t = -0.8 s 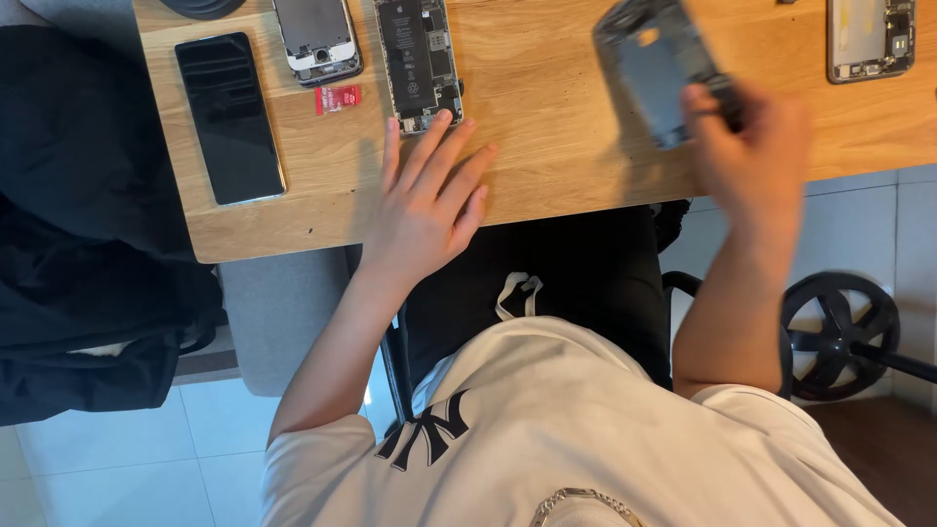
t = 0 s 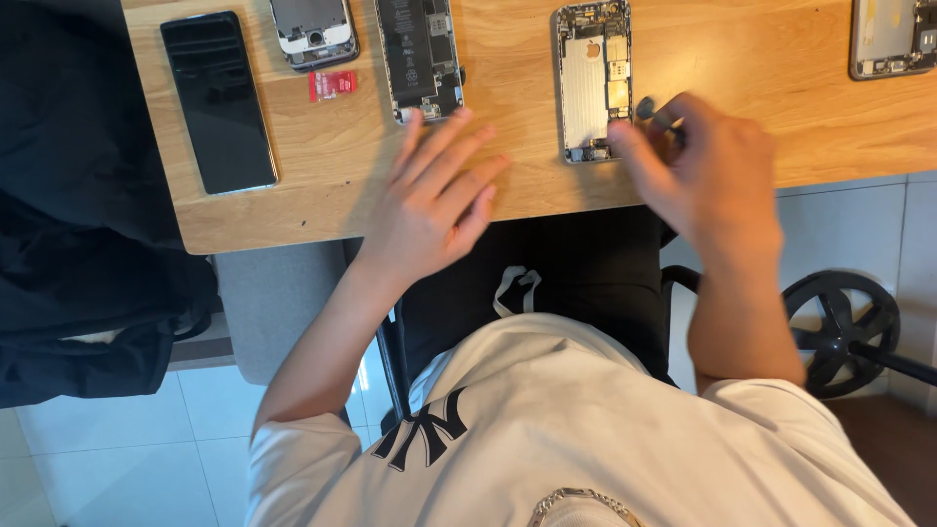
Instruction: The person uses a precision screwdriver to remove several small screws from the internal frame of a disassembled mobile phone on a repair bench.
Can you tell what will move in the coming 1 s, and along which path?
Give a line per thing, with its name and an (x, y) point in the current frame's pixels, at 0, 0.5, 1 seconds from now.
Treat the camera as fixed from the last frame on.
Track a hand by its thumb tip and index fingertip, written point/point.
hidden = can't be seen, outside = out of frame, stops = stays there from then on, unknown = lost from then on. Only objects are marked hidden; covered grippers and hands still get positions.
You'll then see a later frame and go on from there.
black precision screwdriver: (659, 123) (625, 53) outside
left hand: (495, 186)/(509, 164) (604, 146)/(643, 104) (590, 148)/(618, 112)

